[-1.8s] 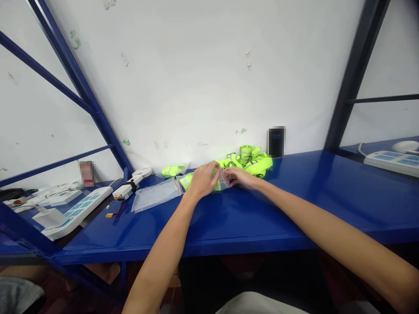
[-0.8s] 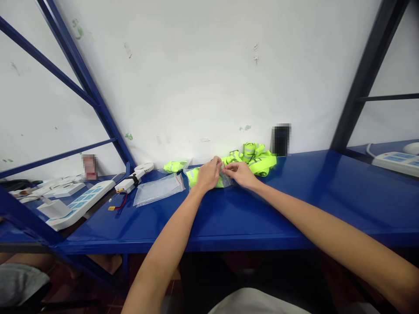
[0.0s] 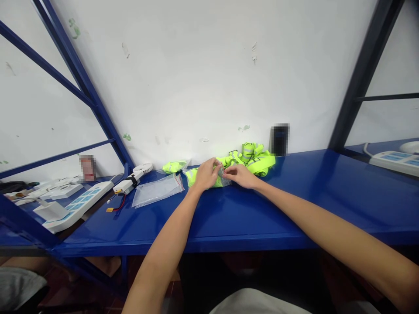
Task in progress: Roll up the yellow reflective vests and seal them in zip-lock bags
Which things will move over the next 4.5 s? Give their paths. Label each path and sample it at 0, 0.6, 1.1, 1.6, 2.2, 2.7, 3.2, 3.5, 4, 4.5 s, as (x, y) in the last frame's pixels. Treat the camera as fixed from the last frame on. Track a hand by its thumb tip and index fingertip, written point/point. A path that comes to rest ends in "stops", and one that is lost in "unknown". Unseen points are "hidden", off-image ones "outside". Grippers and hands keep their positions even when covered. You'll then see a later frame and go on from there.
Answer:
yellow reflective vest in zip-lock bag: (205, 179) (205, 179) (205, 178) (205, 178) (205, 178) (210, 180) (208, 177) (210, 177) (212, 180) (214, 177)
left hand: (220, 166)/(220, 167) (219, 165)/(221, 165) (219, 164)/(220, 165) (217, 163)/(218, 164) (210, 159)/(211, 159) (214, 158)/(213, 160) (208, 156)/(208, 158) (210, 156)/(210, 158) (220, 160)/(220, 161) (220, 165)/(220, 157)
right hand: (222, 176)/(221, 178) (221, 175)/(222, 177) (221, 174)/(223, 177) (223, 178)/(222, 178) (224, 176)/(225, 180) (220, 169)/(219, 172) (224, 169)/(230, 175) (224, 170)/(230, 175) (222, 166)/(226, 173) (223, 167)/(223, 173)

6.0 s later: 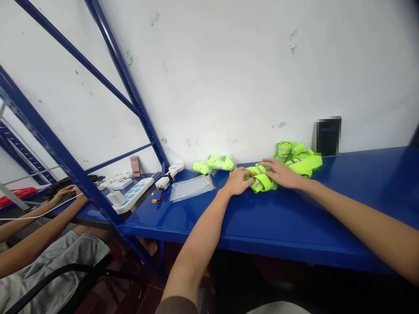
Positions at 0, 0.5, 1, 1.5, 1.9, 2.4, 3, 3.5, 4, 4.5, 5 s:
yellow reflective strap vest: (261, 179) (258, 183) (256, 192) (268, 201) (260, 203) (264, 214) (274, 220) (263, 222) (261, 222) (262, 224) (258, 224)
left hand: (253, 179)/(253, 177) (255, 187)/(260, 173) (252, 177)/(245, 155) (243, 163)/(237, 158) (232, 159)/(242, 168) unknown
right hand: (264, 170)/(257, 165) (264, 179)/(256, 164) (261, 161)/(265, 167) (265, 156)/(264, 149) (253, 183)/(246, 164) (263, 156)/(261, 156) (273, 149)/(261, 149) (264, 163)/(249, 159) (255, 167)/(254, 161) (262, 166)/(253, 158) (255, 173)/(251, 155)

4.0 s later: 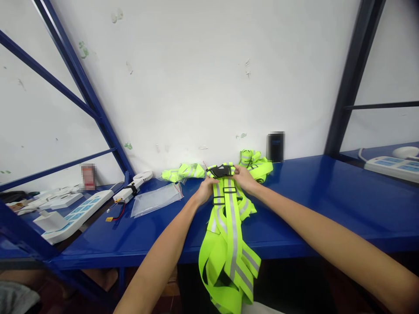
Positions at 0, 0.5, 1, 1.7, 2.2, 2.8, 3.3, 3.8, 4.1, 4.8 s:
yellow reflective strap vest: (228, 229) (229, 230) (225, 231) (228, 216) (222, 211) (221, 196) (219, 184) (221, 182) (223, 183) (225, 183)
right hand: (223, 175)/(223, 169) (229, 173)/(221, 166) (223, 180)/(220, 163) (228, 175)/(228, 164) (227, 173)/(219, 165) (225, 168)/(220, 172) (221, 179)/(222, 168) (222, 176)/(223, 161) (220, 177)/(223, 159) (223, 171)/(225, 162)

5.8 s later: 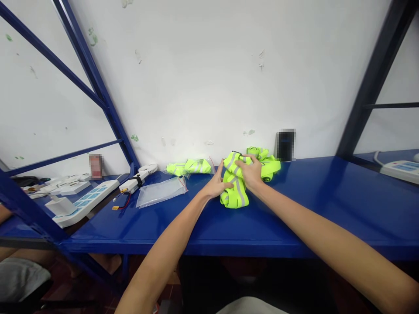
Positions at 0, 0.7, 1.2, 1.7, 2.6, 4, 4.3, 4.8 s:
yellow reflective strap vest: (234, 181) (233, 181) (228, 190) (232, 193) (240, 202) (220, 178) (227, 176) (219, 174)
left hand: (235, 186)/(222, 161) (237, 188)/(229, 165) (228, 189)/(230, 176) unknown
right hand: (237, 160)/(241, 156) (230, 166)/(231, 155) (229, 180)/(219, 178) (230, 178)/(223, 179) (241, 205)/(229, 191) (220, 166)/(224, 168) (230, 160)/(232, 168) (225, 165)/(222, 154)

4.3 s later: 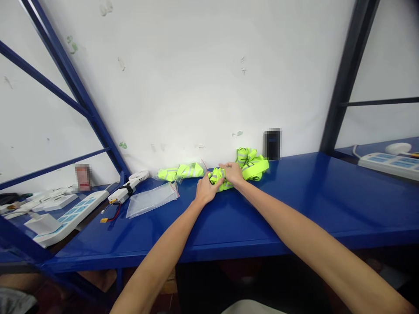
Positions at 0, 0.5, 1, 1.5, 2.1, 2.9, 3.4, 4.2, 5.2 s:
yellow reflective strap vest: (219, 179) (210, 177) (209, 177) (214, 175) (217, 181) (208, 178) (209, 178) (207, 187) (205, 190)
left hand: (223, 179)/(216, 176) (209, 172)/(210, 175) unknown
right hand: (221, 163)/(223, 170) (215, 168)/(211, 157) (209, 176)/(206, 166) (215, 161)/(216, 169) (220, 161)/(220, 160) (211, 190)/(206, 164) (215, 188)/(213, 171) (215, 198)/(211, 178) (213, 201)/(208, 181)

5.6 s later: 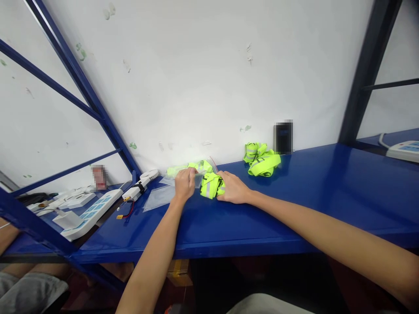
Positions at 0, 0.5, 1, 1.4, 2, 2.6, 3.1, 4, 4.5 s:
yellow reflective strap vest: (211, 186) (213, 186) (218, 179) (222, 175) (224, 175) (225, 178) (227, 182) (232, 185) (228, 174)
clear zip-lock bag: (178, 179) (187, 171) (193, 166) (191, 173) (190, 173) (194, 184) stops
left hand: (192, 170)/(198, 174) (200, 173)/(207, 176) (214, 185)/(224, 173) (211, 184)/(215, 168) (214, 183)/(217, 167) (224, 192)/(214, 167) (224, 194)/(220, 172) (229, 196)/(227, 175) (226, 187)/(218, 165)

